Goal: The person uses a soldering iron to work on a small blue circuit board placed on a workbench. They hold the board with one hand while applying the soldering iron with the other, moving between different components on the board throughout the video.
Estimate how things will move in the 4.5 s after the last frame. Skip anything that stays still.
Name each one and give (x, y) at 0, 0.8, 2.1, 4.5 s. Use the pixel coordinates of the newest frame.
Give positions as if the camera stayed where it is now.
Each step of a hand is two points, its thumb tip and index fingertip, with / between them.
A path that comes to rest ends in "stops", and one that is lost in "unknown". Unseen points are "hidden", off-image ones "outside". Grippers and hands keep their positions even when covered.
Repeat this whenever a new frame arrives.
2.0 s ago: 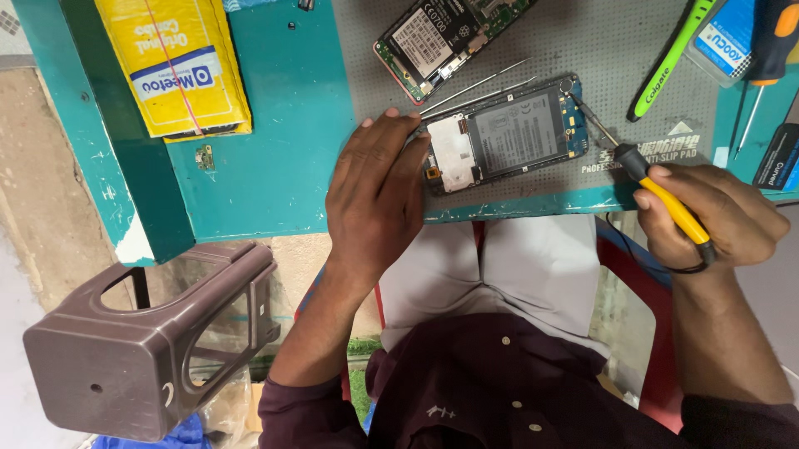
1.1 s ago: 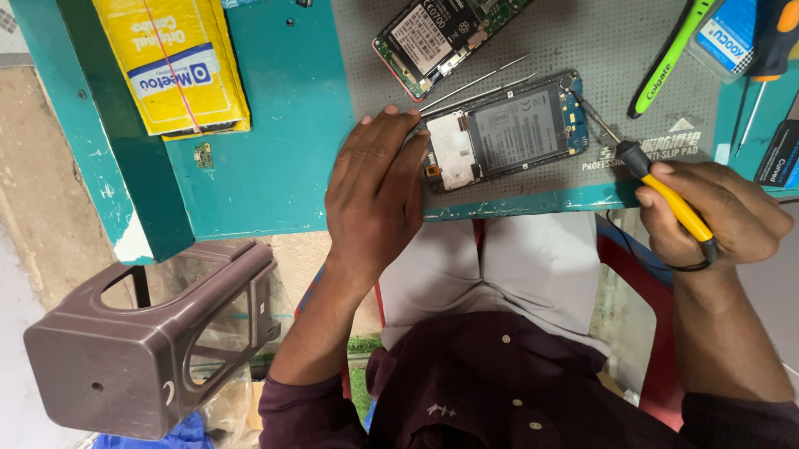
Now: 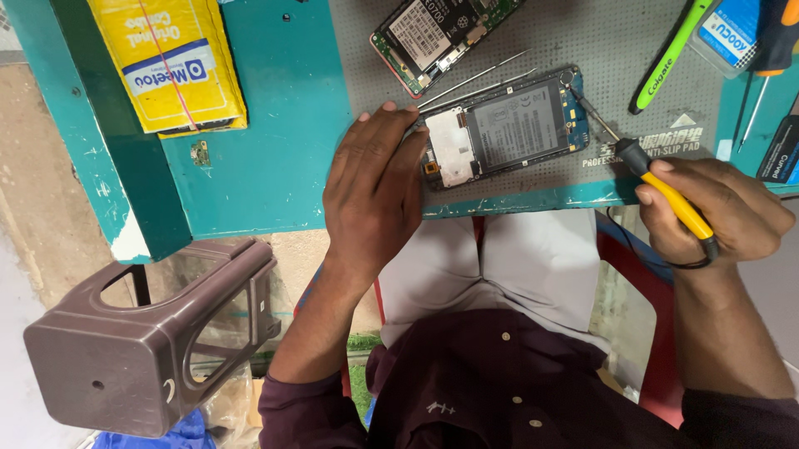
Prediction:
yellow-handled soldering iron: (647, 176) (662, 143) (688, 38) (687, 148)
left hand: (414, 153)/(421, 132) (415, 118)/(425, 90) (426, 12)/outside outside
right hand: (634, 181)/(660, 164) (648, 147)/(675, 128) (680, 39)/(709, 17) (682, 148)/(710, 132)

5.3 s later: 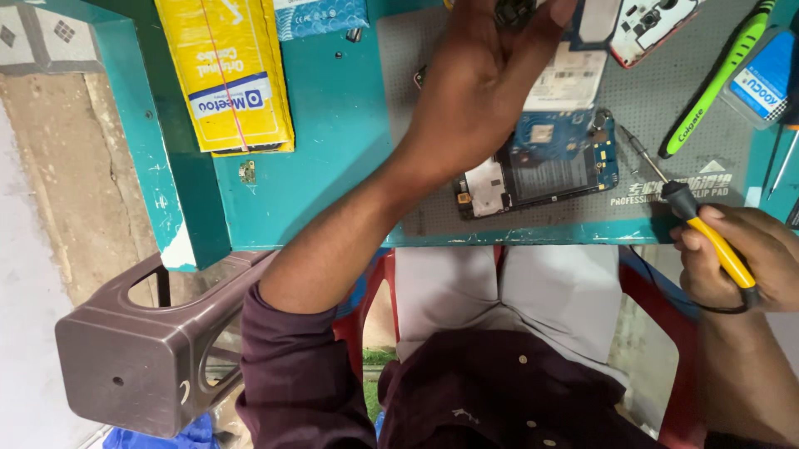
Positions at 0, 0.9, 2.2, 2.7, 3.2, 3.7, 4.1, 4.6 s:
yellow-handled soldering iron: (692, 220) (684, 223) (708, 243) (695, 253) (693, 250) (700, 248) stops
blue circuit board: (564, 75) (583, 137) (546, 189) (548, 185) (550, 187) stops
left hand: (567, 22)/outside (602, 114)/(612, 70) (583, 164)/(525, 169) (585, 152)/(525, 166) (590, 156)/(533, 172) (601, 155)/(542, 165) (599, 153)/(538, 166) (587, 160)/(564, 155)
right hand: (689, 226)/(705, 209) (681, 231)/(702, 216) (705, 253)/(727, 230) (694, 267)/(707, 241) (689, 265)/(707, 241) (695, 267)/(718, 242) stops

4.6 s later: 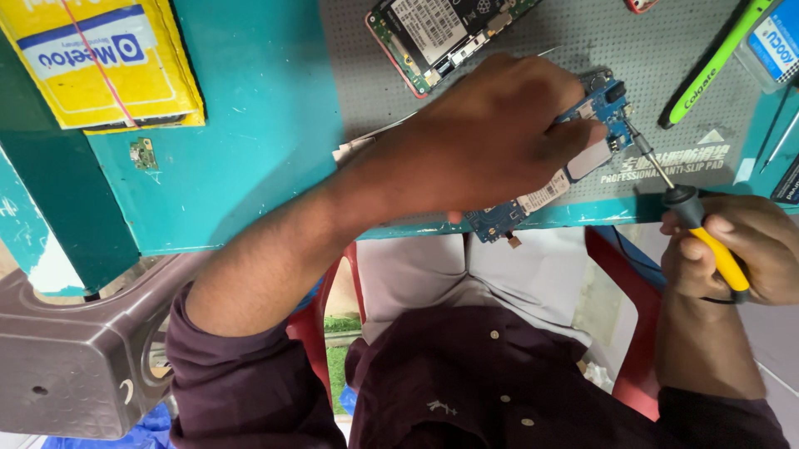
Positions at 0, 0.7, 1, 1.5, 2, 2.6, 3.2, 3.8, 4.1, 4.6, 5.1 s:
yellow-handled soldering iron: (694, 224) (691, 222) (689, 221) (690, 221) (691, 221) (688, 217) (686, 217) (681, 220) (680, 220) (681, 219) (770, 231)
blue circuit board: (551, 167) (562, 173) (569, 177) (574, 180) (577, 182) (574, 179) (578, 178) (579, 183) (578, 180) (576, 180) (590, 211)
left hand: (594, 134)/(560, 124) (607, 129)/(551, 152) (609, 144)/(555, 167) (602, 141)/(554, 164) (610, 143)/(559, 162) (604, 143)/(560, 169) (606, 138)/(561, 168) (600, 144)/(558, 174) (598, 142)/(553, 168) (599, 142)/(561, 169) (595, 212)/(580, 195)
right hand: (690, 248)/(717, 218) (679, 243)/(710, 218) (673, 240)/(700, 216) (676, 240)/(702, 220) (680, 240)/(706, 219) (681, 230)/(707, 214) (672, 231)/(702, 212) (662, 233)/(694, 214) (663, 232)/(694, 215) (664, 232)/(693, 213) (792, 251)/(771, 203)

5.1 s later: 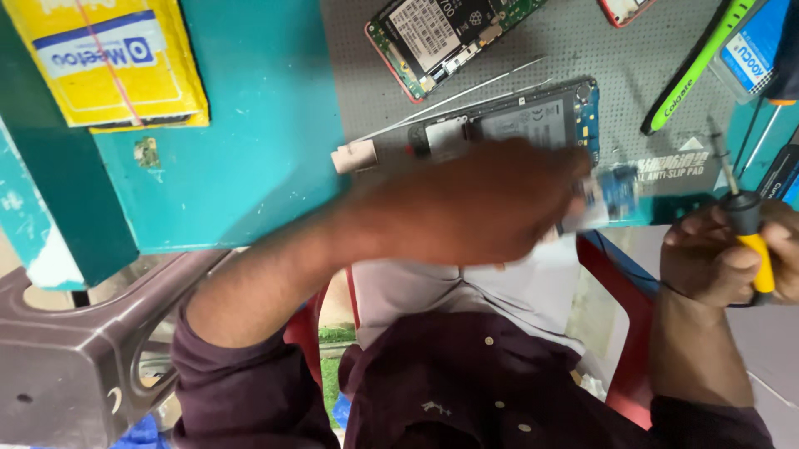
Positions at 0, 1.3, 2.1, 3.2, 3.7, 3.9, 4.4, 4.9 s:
yellow-handled soldering iron: (748, 231) (789, 202) (770, 196) (777, 206) (764, 197) (767, 202) (761, 199) (756, 196)
blue circuit board: (574, 210) (597, 70) (587, 67) (587, 67) (587, 67) (590, 90) (599, 143) (598, 157)
opened black smartphone with grey battery: (509, 128) (509, 128) (492, 123) hidden hidden hidden hidden hidden
left hand: (576, 206)/(562, 191) (589, 102)/(610, 76) (468, 222)/(435, 150) unknown
right hand: (769, 250)/(749, 204) outside outside outside outside outside outside/(797, 159) (798, 189)/(790, 155)

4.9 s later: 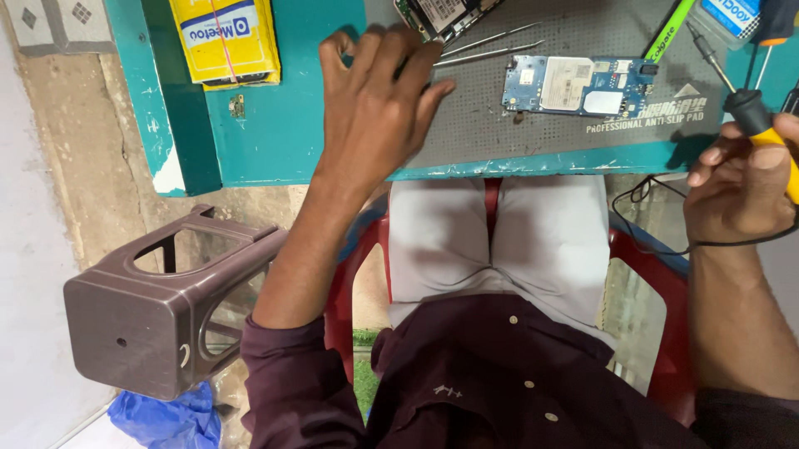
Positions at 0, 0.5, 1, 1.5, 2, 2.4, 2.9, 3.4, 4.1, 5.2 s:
yellow-handled soldering iron: (759, 130) (759, 128) (758, 127) (756, 132) (758, 133) (678, 149) (674, 162) (678, 155) (647, 155) (650, 160)
blue circuit board: (579, 85) (579, 85) (579, 85) (575, 86) (565, 61) (544, 52) (543, 45) (515, 45) (521, 39) (526, 29)
metal tweezers: (477, 52) (304, 18) (296, 62) stops
left hand: (445, 86)/(436, 48) (304, 44)/(299, 33) (393, 93)/(380, 77) (525, 114)/(536, 56) (516, 77)/(520, 46) (510, 54)/(501, 28) (530, 84)/(525, 26) (503, 79)/(487, 31) (518, 65)/(510, 11) (508, 51)/(496, 12)
right hand: (795, 113)/(790, 87) outside/(787, 82) outside/(785, 74) (793, 116)/(788, 88) (796, 116)/(784, 92) (671, 153)/(695, 127) (672, 170)/(689, 151) (678, 172)/(701, 155) (642, 163)/(663, 149) (642, 168)/(667, 156)

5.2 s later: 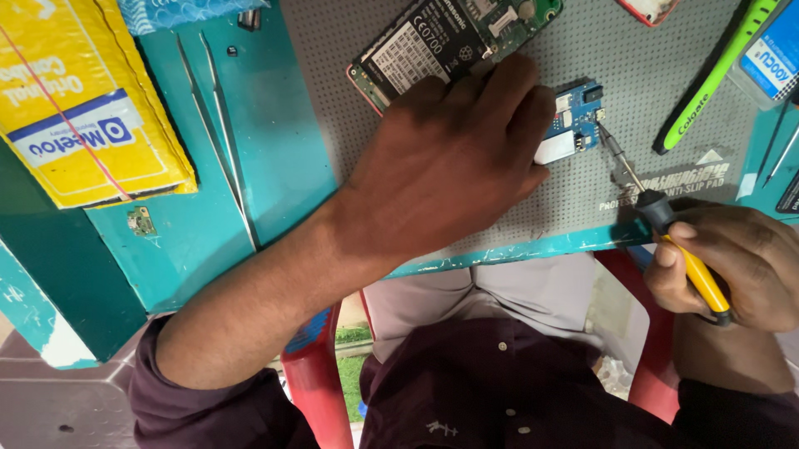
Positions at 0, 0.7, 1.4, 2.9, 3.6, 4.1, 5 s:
blue circuit board: (549, 127) (548, 126) (549, 127) (549, 128) (561, 136) (563, 152) (563, 181)
left hand: (522, 145)/(511, 108) (529, 154)/(510, 109) (525, 149)/(506, 110) (529, 152)/(512, 119) (526, 161)/(546, 100) (551, 203)/(568, 125) (546, 167)/(580, 151)
right hand: (659, 239)/(686, 228) (661, 238)/(684, 225) (660, 238)/(685, 227) (651, 239)/(675, 227) (652, 235)/(681, 223) (649, 236)/(671, 224) (639, 238)/(660, 228)

